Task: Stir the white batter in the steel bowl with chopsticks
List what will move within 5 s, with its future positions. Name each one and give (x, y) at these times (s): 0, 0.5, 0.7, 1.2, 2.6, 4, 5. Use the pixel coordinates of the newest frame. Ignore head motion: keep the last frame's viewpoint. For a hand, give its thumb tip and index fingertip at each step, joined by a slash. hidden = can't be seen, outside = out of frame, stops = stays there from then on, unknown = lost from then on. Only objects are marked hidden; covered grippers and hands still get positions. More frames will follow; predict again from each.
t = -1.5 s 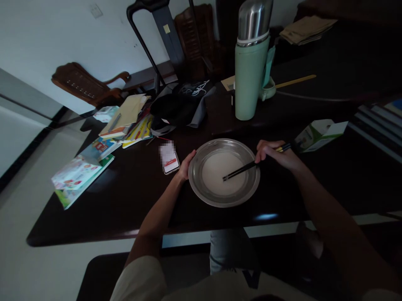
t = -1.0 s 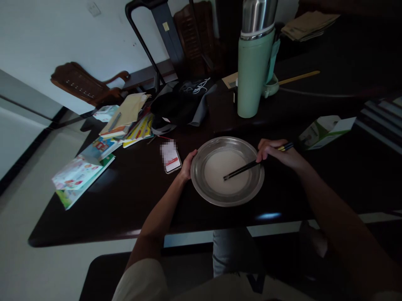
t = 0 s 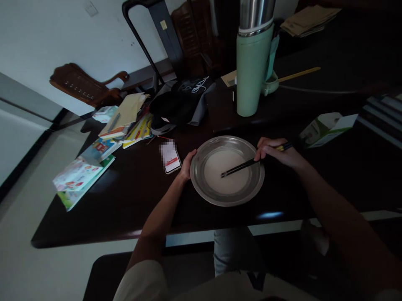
pair of black chopsticks: (257, 159) (257, 160) (266, 154) (268, 154) (267, 154) (267, 154) (266, 158)
right hand: (262, 148)/(264, 159) (263, 149)/(265, 159) (273, 138)/(272, 154) (274, 135)/(273, 153) (274, 137)/(273, 153) (273, 138)/(272, 154) (273, 142)/(271, 157)

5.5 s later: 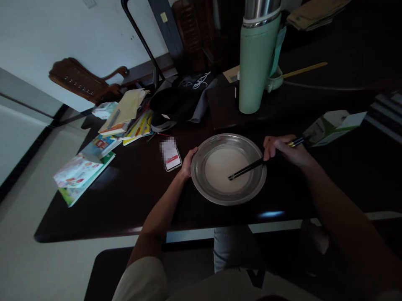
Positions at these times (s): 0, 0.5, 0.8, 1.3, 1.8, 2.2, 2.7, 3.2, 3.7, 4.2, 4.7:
pair of black chopsticks: (266, 159) (264, 159) (269, 152) (269, 152) (271, 154) (270, 151) (271, 151) (270, 153) (271, 154) (269, 156) (267, 158)

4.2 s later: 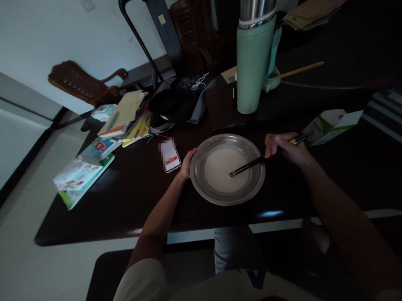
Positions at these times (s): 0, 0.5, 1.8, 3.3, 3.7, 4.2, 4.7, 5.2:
pair of black chopsticks: (268, 156) (265, 157) (269, 154) (260, 160) (262, 159) (259, 159) (257, 156) (257, 153)
right hand: (274, 138)/(272, 154) (271, 140)/(270, 156) (273, 138)/(272, 154) (267, 146)/(267, 158) (270, 144)/(268, 158) (267, 146)/(267, 158) (264, 147)/(265, 158) (264, 144)/(264, 155)

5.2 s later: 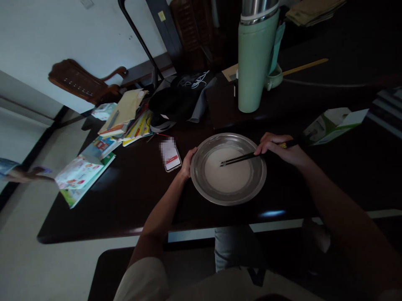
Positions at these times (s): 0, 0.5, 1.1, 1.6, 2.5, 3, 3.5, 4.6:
pair of black chopsticks: (259, 153) (263, 151) (266, 156) (259, 158) (258, 157) (260, 151) (265, 150) (267, 155)
right hand: (266, 144)/(265, 155) (270, 139)/(268, 152) (272, 140)/(271, 155) (267, 146)/(267, 158) (267, 145)/(266, 157) (267, 141)/(267, 153) (270, 138)/(270, 152) (273, 139)/(274, 154)

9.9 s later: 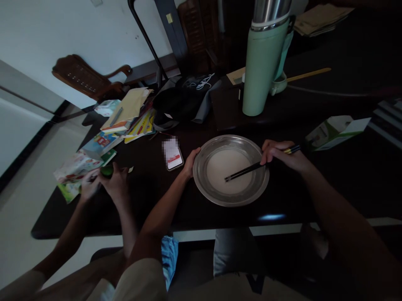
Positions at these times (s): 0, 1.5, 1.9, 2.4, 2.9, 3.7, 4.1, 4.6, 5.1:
pair of black chopsticks: (263, 163) (272, 157) (270, 160) (264, 166) (268, 161) (264, 165) (268, 163) (266, 163) (264, 160)
left hand: (200, 148)/(207, 150) (144, 157)/(151, 162) (202, 148)/(205, 149) (197, 149)/(200, 152) unknown
right hand: (270, 150)/(271, 162) (280, 141)/(279, 157) (275, 143)/(276, 159) (270, 149)/(272, 164) (274, 145)/(275, 161) (271, 151)/(272, 163) (275, 146)/(276, 161) (273, 149)/(273, 162) (273, 146)/(272, 159)

